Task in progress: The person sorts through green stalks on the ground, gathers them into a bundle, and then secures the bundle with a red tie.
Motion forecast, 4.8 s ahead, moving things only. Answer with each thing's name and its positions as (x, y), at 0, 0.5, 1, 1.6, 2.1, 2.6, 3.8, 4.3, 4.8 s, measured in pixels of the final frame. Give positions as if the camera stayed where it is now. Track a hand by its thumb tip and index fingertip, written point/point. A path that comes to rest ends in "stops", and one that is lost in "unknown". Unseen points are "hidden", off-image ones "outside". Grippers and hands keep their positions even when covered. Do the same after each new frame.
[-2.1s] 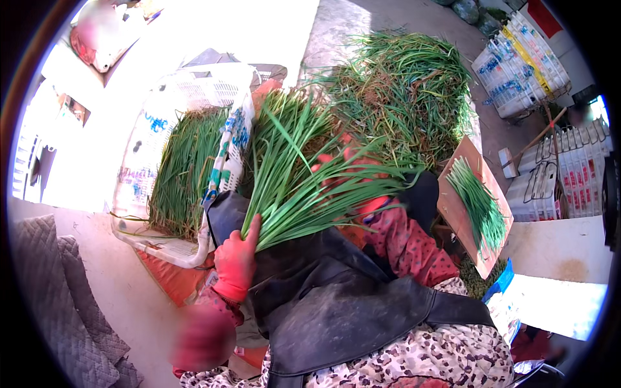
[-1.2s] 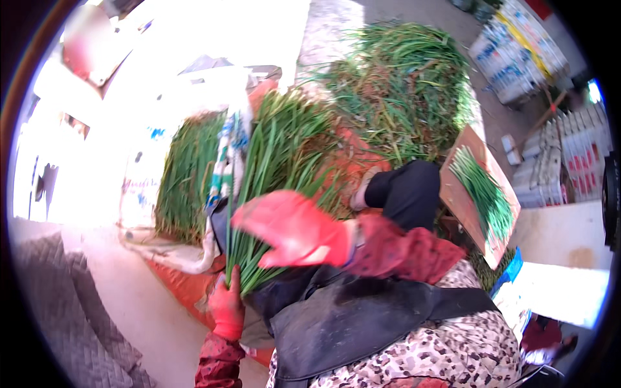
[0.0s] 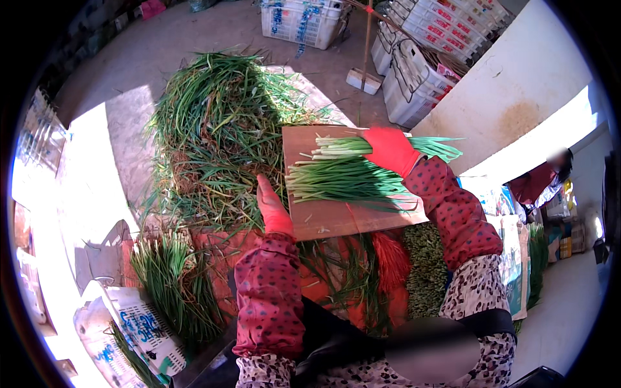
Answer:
bunch of green stalks: (383, 147) (356, 166) (365, 171) hidden hidden hidden hidden hidden hidden
handful of withered leaves: hidden hidden hidden hidden (195, 272) (190, 278) (195, 248) hidden hidden
left hand: (256, 174)/(262, 172) (301, 159)/(290, 160) (290, 155)/(287, 152) (215, 337)/(214, 330) (193, 297)/(192, 292) (191, 300)/(192, 298) (213, 297)/(206, 301) (201, 296)/(204, 301) (190, 272)/(185, 267)
right hand: (363, 153)/(361, 135) (333, 175)/(332, 155) (330, 171)/(332, 153) (268, 183)/(268, 168) (203, 249)/(199, 236) (209, 276)/(212, 276) (206, 240)/(207, 241) (216, 202)/(225, 199) (205, 241)/(207, 244)

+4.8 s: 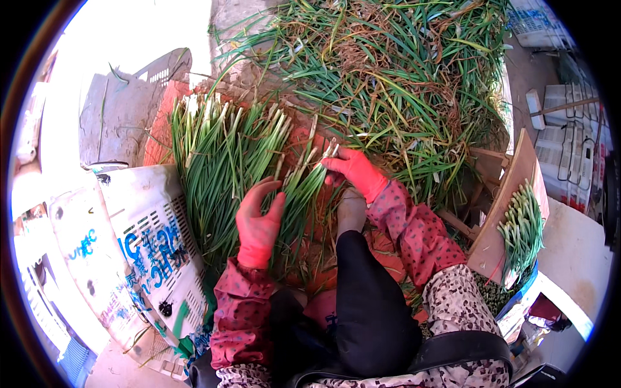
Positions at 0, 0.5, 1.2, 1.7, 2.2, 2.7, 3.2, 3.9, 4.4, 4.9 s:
bunch of green stalks: (306, 189) (296, 212) (302, 215) (311, 213) (306, 202) (249, 225) (304, 196) (266, 216) (250, 210) (249, 180)
single green stalk: (310, 144) (310, 144) (310, 144) (310, 144) (310, 144) (310, 144) (310, 144) (310, 144) (316, 147) (335, 124)
left hand: (281, 195)/(274, 182) (298, 193)/(311, 193) (312, 200)/(317, 204) (319, 202)/(325, 202) (327, 205)/(320, 181) (262, 216)/(269, 211) (309, 193)/(301, 182) (278, 207)/(279, 196) (260, 202)/(269, 200) (274, 174)/(270, 166)
right hand: (324, 156)/(321, 158) (346, 150)/(338, 140) (322, 174)/(320, 149) (338, 171)/(331, 174) (311, 179)/(306, 182) (307, 165)/(306, 168) (326, 177)/(328, 183) (297, 206)/(295, 207) (317, 127)/(330, 131) (343, 93)/(337, 97)

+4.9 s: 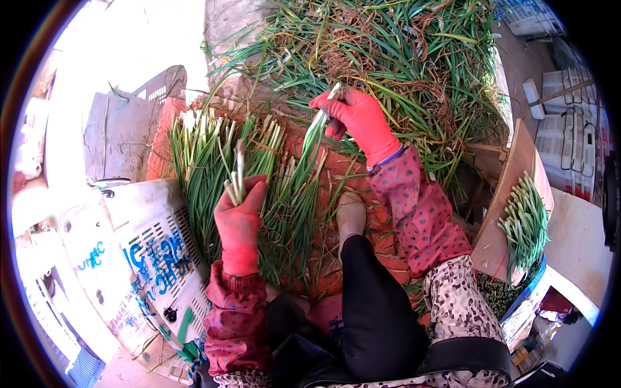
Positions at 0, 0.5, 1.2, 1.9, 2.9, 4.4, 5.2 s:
bunch of green stalks: (239, 194) (276, 206) (290, 214) (299, 224) (225, 242) (286, 196) (272, 222)
single green stalk: (314, 134) (295, 178) hidden hidden hidden hidden hidden
left hand: (262, 187)/(259, 179) (290, 182)/(298, 178) (303, 188)/(316, 192) (308, 190)/(320, 200) (229, 218)/(238, 212) (301, 179)/(296, 179) (289, 204)/(291, 207)
right hand: (323, 101)/(318, 105) (324, 144)/(313, 144) (296, 146)/(290, 136) (284, 161)/(278, 149) (322, 147)/(320, 148) (302, 174)/(305, 177) (390, 179)/(397, 178)

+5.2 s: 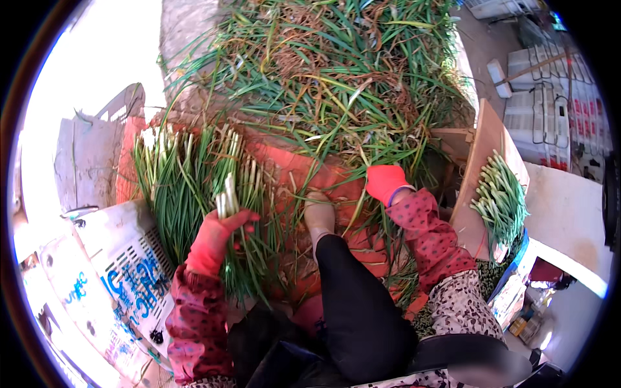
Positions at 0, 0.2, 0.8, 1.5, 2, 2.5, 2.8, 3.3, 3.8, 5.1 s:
bunch of green stalks: (238, 233) (224, 240) (221, 278) (243, 234) (255, 240) (243, 272) (246, 257) (261, 226) (238, 254) (248, 252)
left hand: (252, 213)/(255, 215) (230, 222)/(238, 230) (223, 255)/(227, 253) (257, 219)/(252, 213) (269, 221)/(268, 216) (252, 251)/(257, 244) (252, 235)/(256, 234) (270, 202)/(266, 193) (247, 228)/(249, 225) (254, 234)/(251, 234)
right hand: (353, 174)/(360, 172) (344, 133)/(347, 129) (321, 162)/(328, 161) (276, 165)/(280, 168) (266, 214)/(268, 209) (305, 150)/(314, 146) (267, 158)/(273, 160) (264, 192)/(266, 190) (339, 145)/(344, 138) (263, 170)/(272, 164)

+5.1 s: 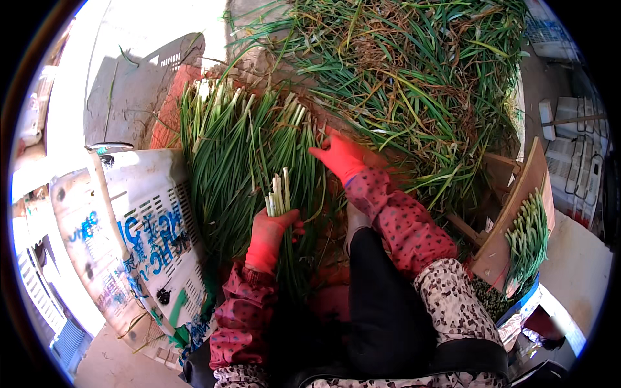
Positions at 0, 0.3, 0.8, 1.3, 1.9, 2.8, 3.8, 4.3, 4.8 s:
bunch of green stalks: (285, 228) (278, 227) (304, 191) (293, 194) (265, 217) (284, 213) (262, 202) (267, 204) (241, 215)
left hand: (296, 211)/(292, 210) (290, 204)/(288, 202) (311, 177)/(303, 170) (295, 187)/(289, 177) (269, 191)/(269, 180) (288, 187)/(291, 178) (246, 165)/(253, 162) (259, 178)/(268, 167) (226, 185)/(232, 182)
right hand: (315, 149)/(325, 146) (322, 158)/(324, 161) (339, 166)/(345, 163) (373, 141)/(377, 140) (292, 208)/(290, 199) (315, 160)/(317, 143) (348, 240)/(348, 242) (293, 192)/(287, 175) (339, 178)/(349, 174)

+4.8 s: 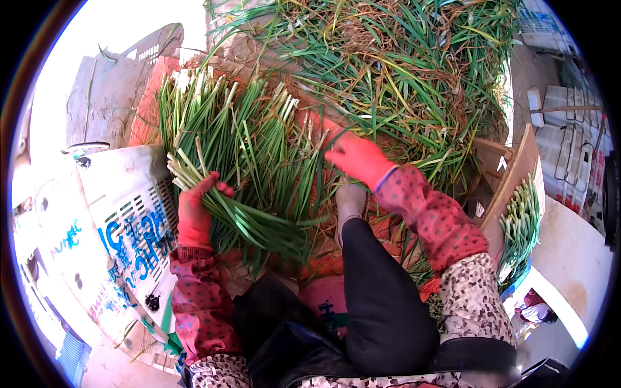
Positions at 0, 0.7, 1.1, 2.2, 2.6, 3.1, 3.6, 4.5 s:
bunch of green stalks: (228, 209) (290, 208) (282, 219) (297, 218) (281, 219) (282, 218) (303, 227) (274, 197)
left hand: (210, 177)/(216, 174) (297, 182)/(302, 178) (291, 196)/(298, 195) (308, 192)/(310, 191) (289, 194)/(293, 189) (291, 193)/(294, 189) (323, 217)/(323, 211) (287, 173)/(290, 163)
right hand: (329, 166)/(339, 161) (349, 119)/(344, 129) (308, 179)/(300, 179) (362, 136)/(354, 146) (358, 153)/(358, 153) (396, 134)/(407, 124) (324, 191)/(332, 189) (342, 123)/(333, 123)

